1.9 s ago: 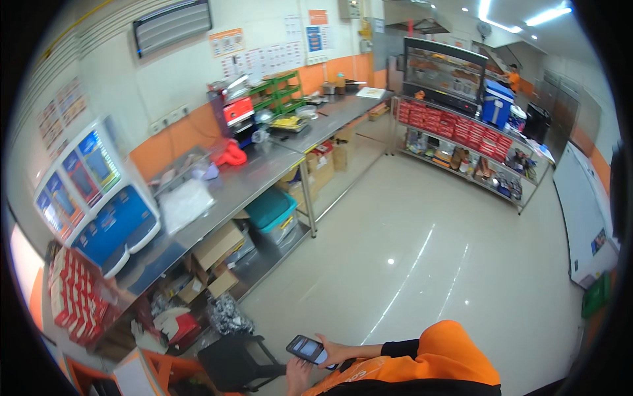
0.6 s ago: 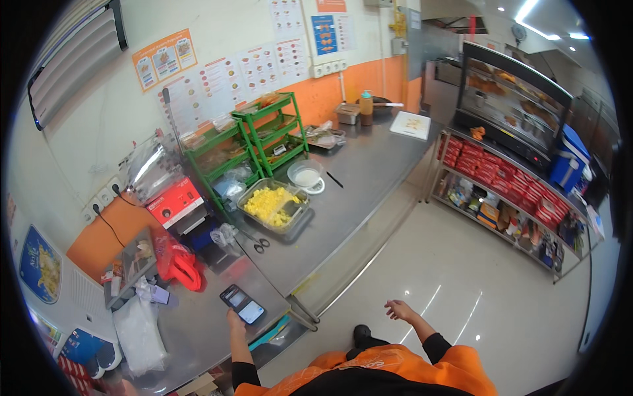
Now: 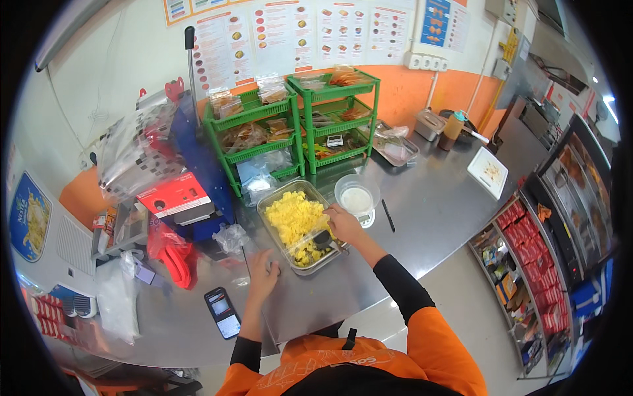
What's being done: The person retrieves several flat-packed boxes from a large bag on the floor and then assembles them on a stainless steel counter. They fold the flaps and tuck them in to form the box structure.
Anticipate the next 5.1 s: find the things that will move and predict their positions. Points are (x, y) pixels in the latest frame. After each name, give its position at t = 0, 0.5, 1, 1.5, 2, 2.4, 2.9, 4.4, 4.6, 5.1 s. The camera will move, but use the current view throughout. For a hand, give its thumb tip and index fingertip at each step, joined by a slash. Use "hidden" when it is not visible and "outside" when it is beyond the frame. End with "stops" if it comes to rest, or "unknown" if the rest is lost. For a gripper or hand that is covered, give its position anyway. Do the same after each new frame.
tray of scrambled eggs with scoop: (300, 226) (300, 226) (300, 226) (300, 226) (307, 229) (298, 231) (272, 240) stops
clear measuring jug: (356, 196) (356, 196) (356, 196) (356, 196) (356, 196) (356, 196) (356, 196) (312, 197) stops
white digital kitchen scale: (362, 216) (362, 216) (362, 216) (362, 216) (362, 216) (362, 216) (363, 215) (315, 221) stops
clear cling film: (305, 239) (313, 238) (330, 255) (329, 266) (330, 268) hidden hidden hidden hidden hidden
left hand: (275, 264)/(272, 252) (290, 256)/(285, 254) (311, 279)/(306, 277) (311, 284)/(310, 286) (312, 285)/(306, 286) (287, 282)/(286, 282) (255, 291)/(253, 290) (230, 299)/(218, 290) (232, 297)/(220, 288) (288, 285)/(281, 267)
right hand: (330, 223)/(325, 216) (343, 226)/(340, 224) (356, 241)/(353, 236) (357, 249)/(356, 243) (354, 256)/(355, 250) (343, 248)/(339, 247) (341, 224)/(348, 216) (329, 194)/(328, 201) (325, 193)/(326, 197) (323, 201)/(324, 204)

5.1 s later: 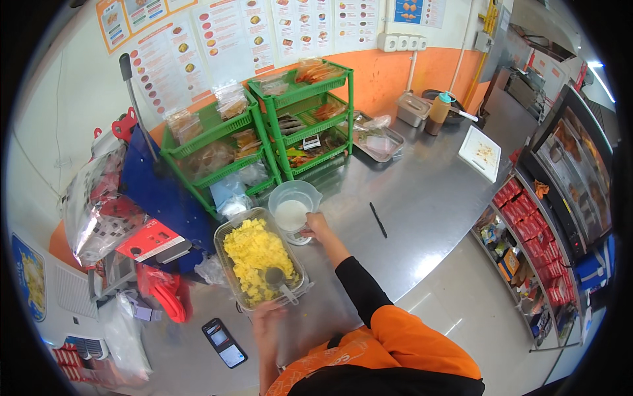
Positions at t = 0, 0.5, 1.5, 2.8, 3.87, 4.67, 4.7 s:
white digital kitchen scale: (298, 235) (301, 232) (301, 215) stops
thin black pen-like tool: (378, 220) (378, 220) (352, 223) (596, 271) hidden hidden hidden
left hand: (277, 315)/(268, 298) (318, 242)/(294, 245) (360, 288)/(355, 272) unknown
right hand: (305, 213)/(307, 214) (311, 208)/(310, 211) (353, 234)/(356, 232) (425, 382)/(420, 384) (462, 390)/(459, 390) (555, 330)/(553, 330) (555, 328)/(554, 327)

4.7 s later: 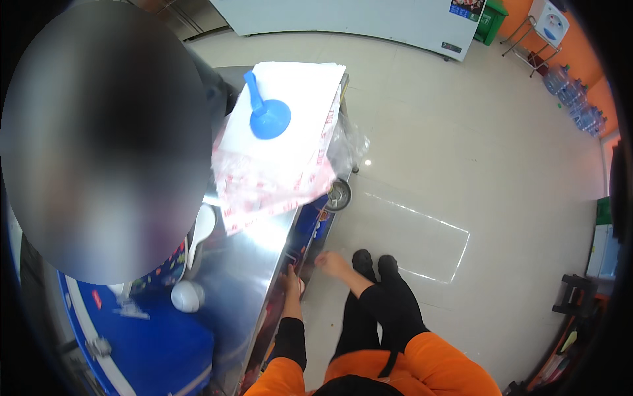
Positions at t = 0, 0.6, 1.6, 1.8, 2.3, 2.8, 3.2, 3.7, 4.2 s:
bunch of flat blue carton sleeves: hidden hidden (321, 324) (317, 326) (323, 332) (324, 333) outside outside outside
small bunch of flat blue carton sleeves: hidden hidden hidden hidden hidden (350, 262) (384, 273) outside outside
left hand: (290, 262)/(285, 268) (292, 269)/(297, 268) (320, 336)/(314, 335) (320, 335)/(315, 334) (326, 341)/(320, 339) (325, 347)/(322, 343) outside outside outside
right hand: (315, 263)/(315, 261) (302, 264)/(304, 259) (299, 213)/(316, 204) (303, 213)/(326, 210) (300, 234)/(306, 227) (372, 272)/(370, 264) (400, 256)/(394, 244) outside outside

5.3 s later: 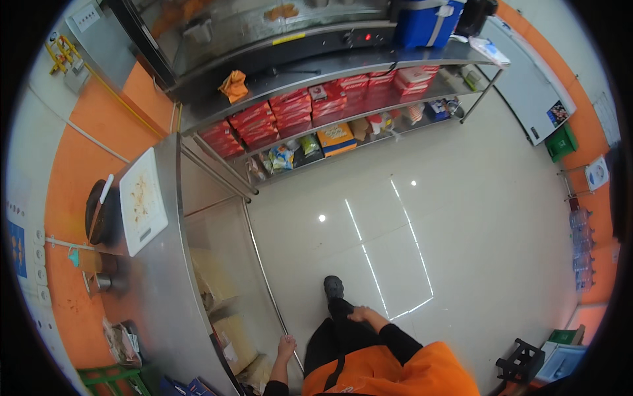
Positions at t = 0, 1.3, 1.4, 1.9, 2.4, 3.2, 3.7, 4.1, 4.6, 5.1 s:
large plastic-wrapped brown paper package: (211, 277) (211, 277) (211, 277) (197, 289) (198, 287) (198, 288) (197, 284) stops
left hand: (293, 339)/(290, 337) (238, 284)/(233, 281) (214, 294)/(207, 292) (210, 296)/(207, 294) (202, 299)/(197, 296) (184, 299)/(177, 290) (171, 288)/(170, 287) (171, 286)/(166, 287) (192, 292)/(186, 284) (188, 285)/(185, 284)
right hand: (343, 319)/(352, 314) (284, 266)/(286, 264) (288, 266)/(290, 263) (295, 259)/(298, 254) (293, 255)/(296, 250) (293, 259)/(296, 254) (298, 263)/(301, 259) (268, 274)/(267, 273) (203, 294)/(199, 285) (201, 285)/(198, 280)

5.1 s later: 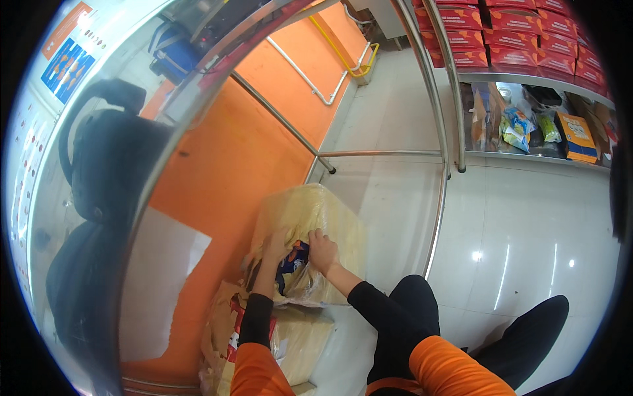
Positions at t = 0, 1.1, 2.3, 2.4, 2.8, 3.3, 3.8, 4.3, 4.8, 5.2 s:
stack of flat blue-and-orange printed boxes: (293, 259) (293, 259) (302, 249) (302, 249) (307, 255) (301, 260) (287, 298) (402, 346) (415, 345) (415, 342)
left hand: (292, 237)/(288, 233) (280, 198)/(270, 212) (284, 263)/(293, 259) (283, 263)/(293, 260) (282, 256)/(293, 253) (276, 254)/(289, 251) (285, 327)/(283, 314) (372, 364)/(373, 349) (396, 358)/(393, 353) (398, 354)/(391, 354)
right hand: (312, 249)/(314, 240) (345, 272)/(352, 273) (339, 284)/(332, 273) (339, 286)/(330, 274) (342, 286)/(331, 273) (348, 292)/(336, 278) (345, 293)/(347, 282) (416, 329)/(421, 307) (428, 329)/(451, 300) (434, 334)/(436, 324)

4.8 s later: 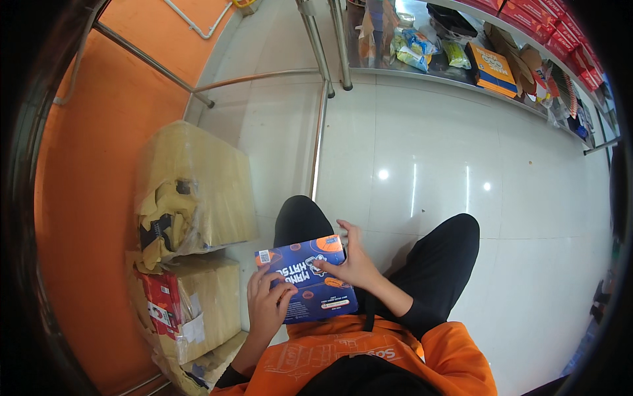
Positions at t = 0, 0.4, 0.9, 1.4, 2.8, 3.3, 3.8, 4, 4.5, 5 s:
stack of flat blue-and-orange printed boxes: (307, 279) (306, 276) (307, 287) (309, 292) (312, 317) (314, 309) (293, 301) (321, 284) hidden hidden
second stack of flat blue-and-orange printed boxes: hidden hidden hidden hidden hidden hidden (343, 295) (377, 267) (528, 253) hidden
left hand: (294, 295)/(290, 290) (296, 290)/(288, 291) (284, 278)/(272, 288) (267, 262)/(271, 255) (265, 326)/(254, 291) (273, 317)/(266, 311) (260, 300)/(272, 288) (279, 283)/(293, 270) unknown
right hand: (317, 259)/(339, 224) (328, 264)/(327, 253) (332, 255)/(329, 248) (329, 256)/(330, 248) (365, 276)/(338, 264) (358, 303)/(348, 262) (347, 303)/(346, 273) (364, 293)/(359, 278) (529, 282)/(510, 259) unknown

